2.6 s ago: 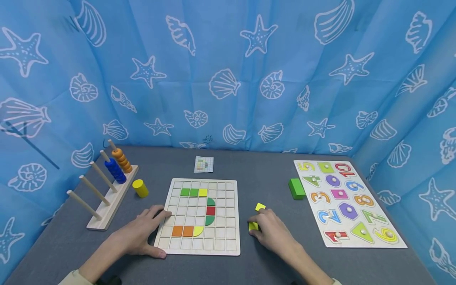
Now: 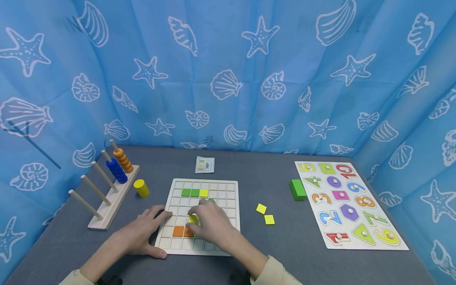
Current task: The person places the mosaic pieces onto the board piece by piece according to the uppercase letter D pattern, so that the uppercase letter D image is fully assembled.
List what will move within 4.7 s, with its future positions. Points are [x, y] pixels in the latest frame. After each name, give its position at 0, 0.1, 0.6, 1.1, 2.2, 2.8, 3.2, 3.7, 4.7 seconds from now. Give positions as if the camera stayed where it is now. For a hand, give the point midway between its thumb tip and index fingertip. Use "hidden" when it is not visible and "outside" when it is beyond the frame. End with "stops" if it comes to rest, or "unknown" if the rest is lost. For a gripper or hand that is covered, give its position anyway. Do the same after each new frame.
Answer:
yellow square tile: [193, 219] [189, 221] [177, 224] [179, 221] stops
right hand: [192, 221] [188, 222] [178, 224] [181, 222] [191, 212] [226, 203] [250, 204] [264, 208] [259, 211]

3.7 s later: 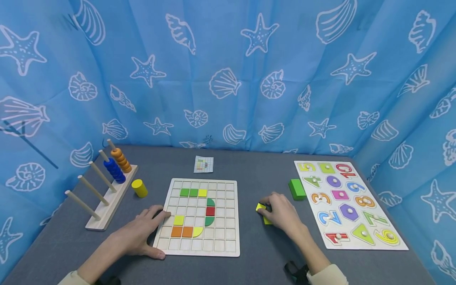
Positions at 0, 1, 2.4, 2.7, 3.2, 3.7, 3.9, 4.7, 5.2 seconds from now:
yellow square tile: [261, 208] [257, 209] [245, 206] [234, 203] [210, 203] [187, 209] [181, 209] stops
right hand: [263, 208] [258, 211] [246, 209] [235, 206] [211, 205] [188, 211] [183, 211] stops

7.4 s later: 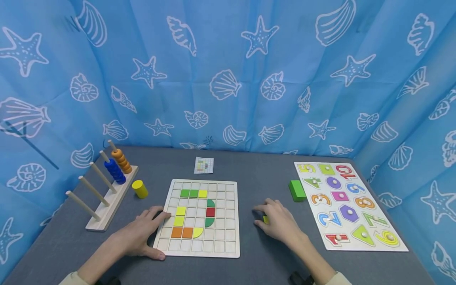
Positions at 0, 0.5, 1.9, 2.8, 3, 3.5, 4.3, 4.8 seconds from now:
yellow square tile: [266, 220] [269, 219] [254, 219] [249, 217] [245, 214] [231, 208] [201, 203] [184, 204]
right hand: [258, 218] [268, 223] [255, 222] [250, 220] [246, 217] [232, 210] [201, 205] [187, 206]

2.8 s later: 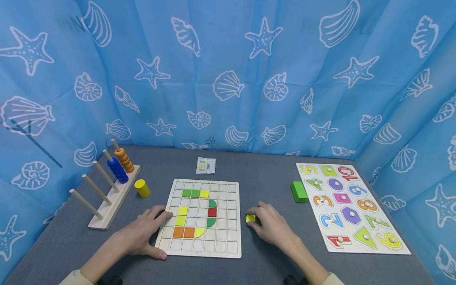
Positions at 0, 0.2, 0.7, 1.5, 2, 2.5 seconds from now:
yellow square tile: [251, 218] [247, 214] [233, 208] [203, 203] [186, 204] [184, 203]
right hand: [251, 220] [247, 217] [233, 210] [203, 205] [188, 206] [190, 202]

